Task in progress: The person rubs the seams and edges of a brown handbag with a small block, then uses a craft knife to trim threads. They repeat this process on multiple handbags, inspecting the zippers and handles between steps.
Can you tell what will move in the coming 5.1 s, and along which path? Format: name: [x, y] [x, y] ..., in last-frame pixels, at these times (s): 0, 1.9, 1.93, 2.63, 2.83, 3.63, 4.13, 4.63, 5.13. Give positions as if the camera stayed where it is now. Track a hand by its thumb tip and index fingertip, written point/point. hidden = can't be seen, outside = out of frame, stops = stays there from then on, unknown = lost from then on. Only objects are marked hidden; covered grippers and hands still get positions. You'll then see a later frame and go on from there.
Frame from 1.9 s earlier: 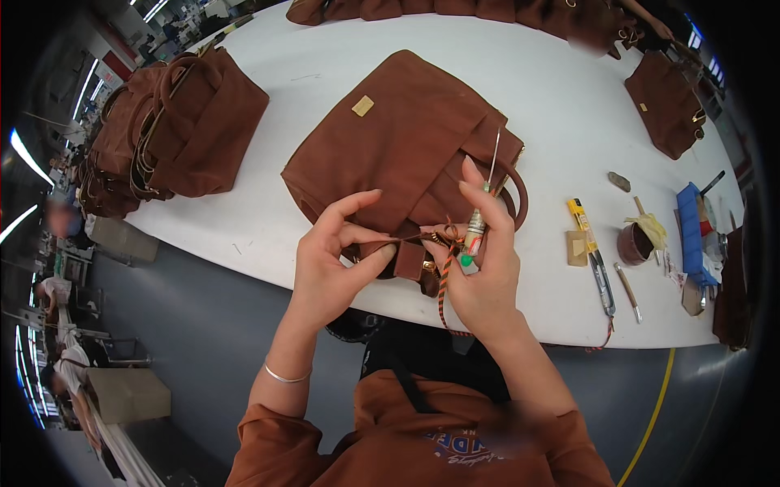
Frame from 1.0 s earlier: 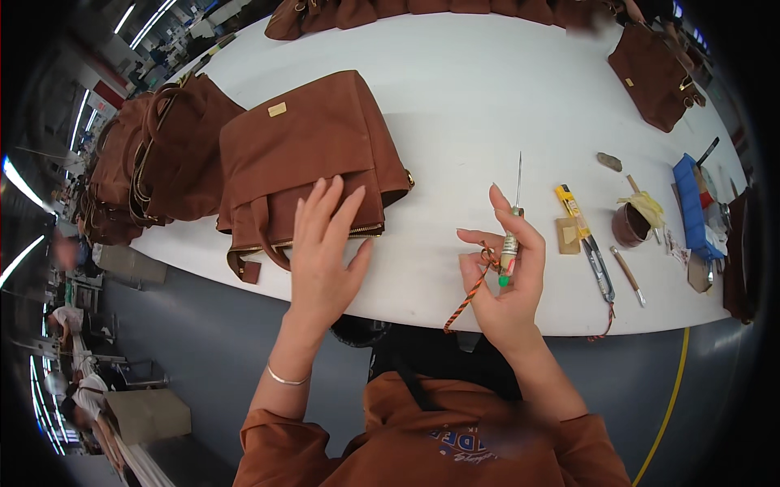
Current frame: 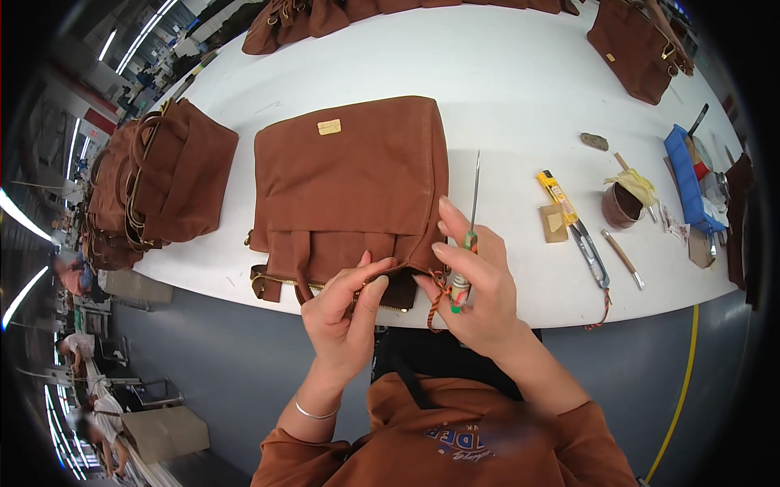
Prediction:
green-tipped awl with braided cord: [467, 253] [465, 270] [465, 269] [507, 266] [547, 255] [475, 238] [621, 272] hidden hidden
left hand: [382, 280]/[385, 260] [395, 275]/[386, 314] [395, 275]/[387, 314] [402, 269]/[398, 314] [402, 270]/[398, 314] [410, 256]/[405, 304] [391, 258]/[389, 299] [389, 251]/[390, 289] [391, 254]/[391, 293]
right hand: [423, 279]/[427, 250] [435, 281]/[442, 252] [436, 282]/[443, 253] [497, 285]/[512, 244] [577, 283]/[556, 231] [466, 244]/[476, 223] [567, 276]/[572, 247] [687, 266]/[686, 249] [684, 255]/[684, 239]

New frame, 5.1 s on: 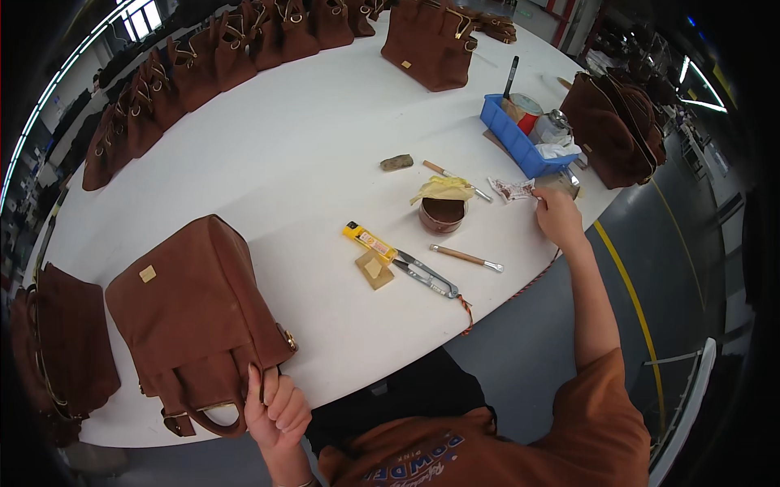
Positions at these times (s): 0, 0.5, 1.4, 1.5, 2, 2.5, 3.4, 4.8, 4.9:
small gray-brown rubbing block: [396, 162] [396, 162] [398, 158] [401, 156] [291, 359] [251, 366] [245, 352] [276, 360] [273, 360]
left hand: [248, 365]/[263, 398] [252, 353]/[265, 388] [256, 348]/[274, 384] [256, 348]/[275, 385] [256, 349]/[279, 389] [260, 355]/[283, 383] [255, 353]/[279, 390] [267, 359]/[292, 371] [266, 358]/[292, 363]
right hand: [542, 203]/[536, 190] [535, 206]/[541, 192] [405, 159]/[402, 150] [403, 156]/[402, 147] [307, 360]/[282, 340] [269, 378]/[241, 355] [261, 361]/[237, 334] [300, 378]/[265, 349] [278, 366]/[240, 343]

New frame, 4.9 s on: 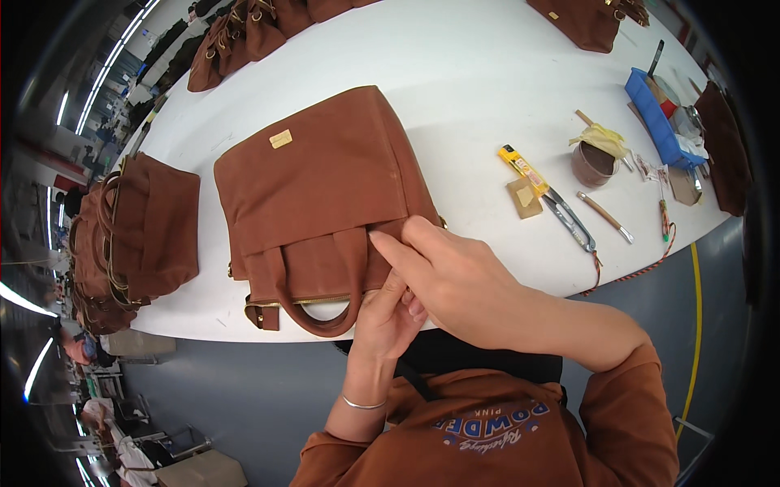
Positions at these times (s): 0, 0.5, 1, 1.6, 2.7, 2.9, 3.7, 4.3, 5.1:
brown handbag with gold plate: [323, 201] [327, 197] [326, 199] [326, 197] [328, 198] [321, 203] [322, 205] [305, 214] [289, 214]
small gray-brown rubbing block: [408, 261] [394, 258] [408, 275] [413, 265] [385, 263] [401, 237] [445, 249] [505, 187] [507, 195]
left hand: [394, 260]/[422, 272] [390, 260]/[417, 281] [386, 264]/[414, 279] [382, 258]/[409, 274] [388, 260]/[414, 266] [389, 256]/[414, 265] [383, 254]/[415, 271] [371, 259]/[372, 296] [369, 302]/[329, 267]
right hand: [412, 269]/[381, 233] [422, 281]/[396, 243] [426, 300]/[408, 261] [434, 273]/[417, 243] [404, 283]/[389, 257] [419, 243]/[407, 217] [472, 249]/[459, 224] [514, 199]/[512, 169] [367, 214]/[354, 200]

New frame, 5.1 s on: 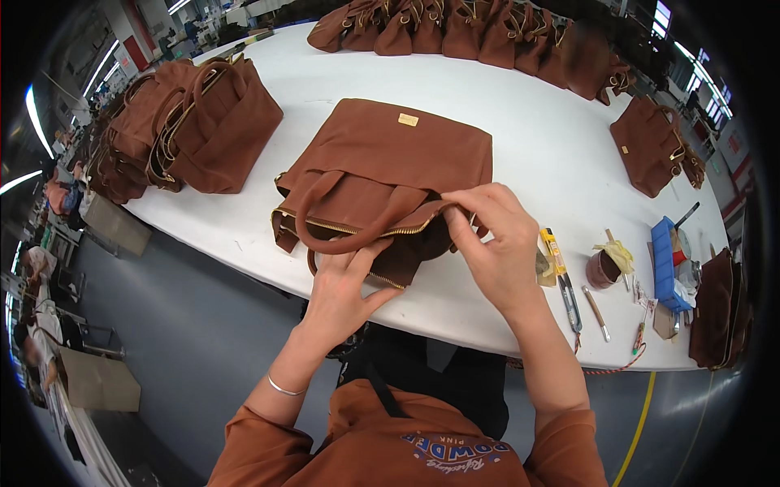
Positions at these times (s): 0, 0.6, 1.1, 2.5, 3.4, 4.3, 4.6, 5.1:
brown handbag with gold plate: [388, 183] [382, 182] [392, 170] [429, 201] [418, 207] [417, 208] [420, 209] [413, 213]
left hand: [397, 289]/[387, 242] [385, 261]/[388, 246] [417, 260]/[415, 242] [376, 257]/[361, 246] [329, 166]/[336, 173] [370, 178]/[364, 169] [381, 163]/[374, 163] [328, 162]/[334, 181]
right hand: [453, 215]/[452, 200] [434, 272]/[437, 227] [461, 235]/[452, 204] [498, 284]/[478, 241] [463, 167]/[459, 177] [471, 159]/[462, 176] [470, 158]/[461, 178] [471, 169]/[464, 188]

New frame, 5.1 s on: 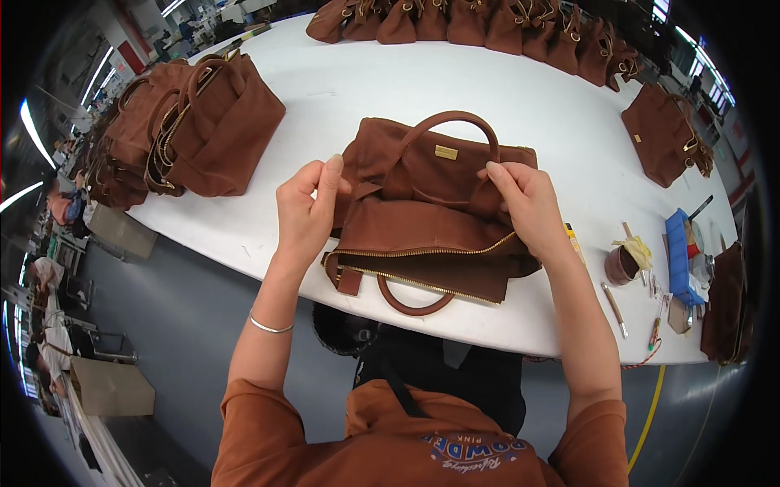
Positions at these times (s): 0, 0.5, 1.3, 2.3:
brown handbag with gold plate: [433, 213] [463, 240] [480, 238] [540, 184]
left hand: [340, 162]/[348, 181] [434, 190]/[443, 178] [430, 208]/[440, 200] [448, 119]/[458, 102]
right hand: [492, 165]/[484, 184] [515, 183]/[506, 207] [591, 254]/[577, 248] [555, 106]/[567, 49]

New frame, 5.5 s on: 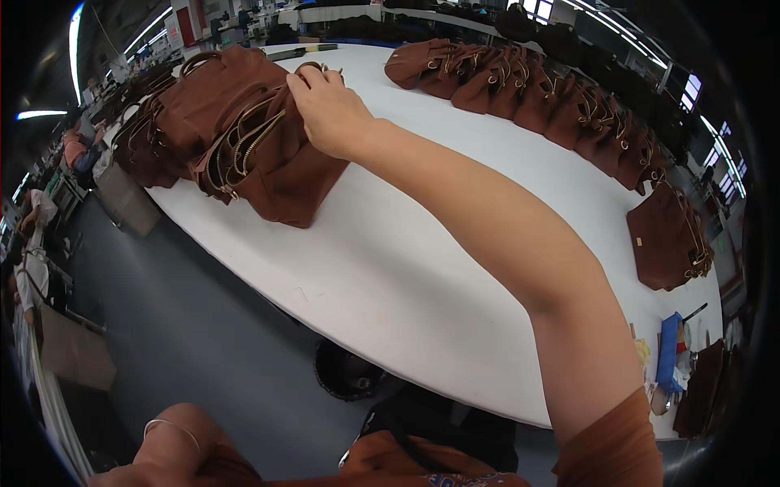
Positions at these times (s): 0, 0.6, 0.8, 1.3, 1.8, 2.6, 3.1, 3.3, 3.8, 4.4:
brown handbag with gold plate: [292, 158] [351, 160] [428, 175] [494, 213] [534, 232] [523, 229] [504, 251] [487, 266] [481, 282] [474, 284]
right hand: [313, 112]/[298, 80] [407, 82]/[388, 72] [477, 97]/[453, 84] [578, 167]/[561, 146] [616, 224]/[607, 208] [569, 309]/[570, 292] [494, 376]/[497, 365] [477, 391]/[480, 379] [513, 402]/[510, 387] [543, 363]/[537, 371]

